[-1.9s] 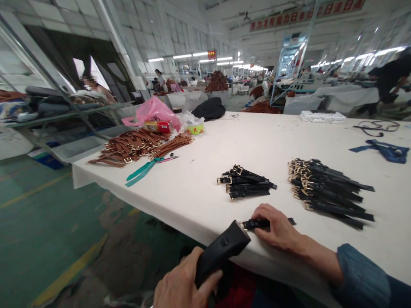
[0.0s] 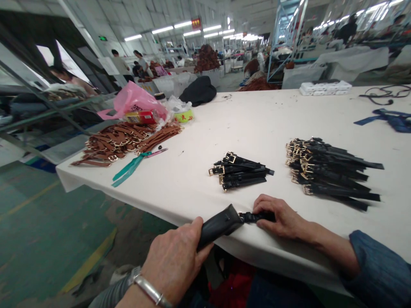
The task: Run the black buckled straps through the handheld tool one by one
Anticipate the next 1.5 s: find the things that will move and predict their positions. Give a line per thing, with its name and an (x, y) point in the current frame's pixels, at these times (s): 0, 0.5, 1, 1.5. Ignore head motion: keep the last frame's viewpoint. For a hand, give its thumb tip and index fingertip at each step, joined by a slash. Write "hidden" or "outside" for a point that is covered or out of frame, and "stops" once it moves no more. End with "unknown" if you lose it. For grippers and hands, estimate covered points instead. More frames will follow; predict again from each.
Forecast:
black handheld electric trimmer: (218, 227) (225, 219) (220, 225) (219, 218)
left hand: (210, 242)/(203, 236) (216, 232)/(207, 227) (212, 238)/(204, 235) (214, 234)/(202, 230)

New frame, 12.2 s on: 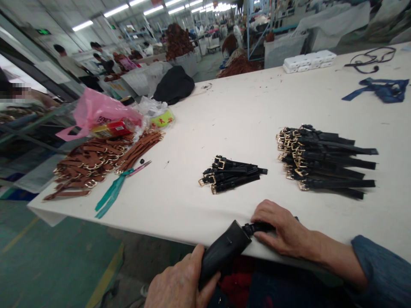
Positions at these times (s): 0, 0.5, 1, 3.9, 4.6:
black handheld electric trimmer: (223, 251) (223, 245) (224, 246) (232, 240) (205, 253)
left hand: (209, 272)/(208, 264) (210, 263)/(208, 251) (205, 265)/(205, 257) (221, 252)/(216, 247) (191, 272)/(187, 273)
right hand: (258, 232)/(254, 225) (264, 234)/(256, 229) (265, 234)/(256, 230) (271, 233)/(267, 225) (273, 232)/(267, 225)

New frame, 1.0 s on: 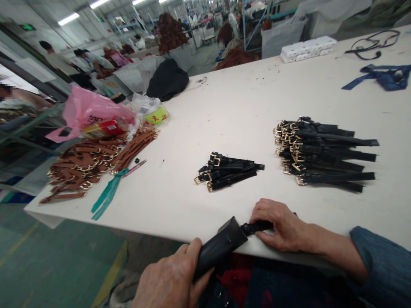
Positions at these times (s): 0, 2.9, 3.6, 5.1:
black handheld electric trimmer: (220, 246) (228, 239) (201, 253) (210, 254)
left hand: (200, 266)/(201, 257) (216, 252)/(212, 246) (186, 273)/(182, 274) (200, 278)/(194, 274)
right hand: (262, 231)/(252, 228) (268, 230)/(264, 222) (270, 229)/(263, 222) (269, 230)/(266, 233)

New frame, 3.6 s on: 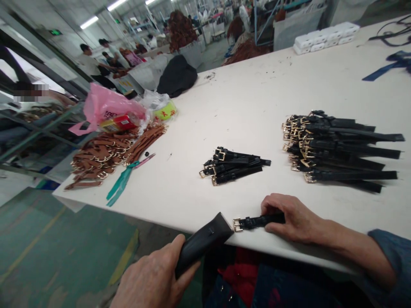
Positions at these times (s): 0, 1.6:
black handheld electric trimmer: (204, 242) (213, 244)
left hand: (189, 259)/(185, 260) (201, 265)/(196, 260)
right hand: (274, 225)/(268, 217) (273, 226)/(270, 228)

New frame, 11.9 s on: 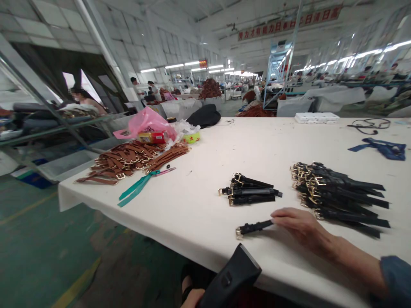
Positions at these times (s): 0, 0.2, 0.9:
black strap with gold buckle: (261, 225) (277, 236) (277, 235)
right hand: (283, 224)/(271, 223) (300, 240)/(290, 243) (274, 243)/(266, 235)

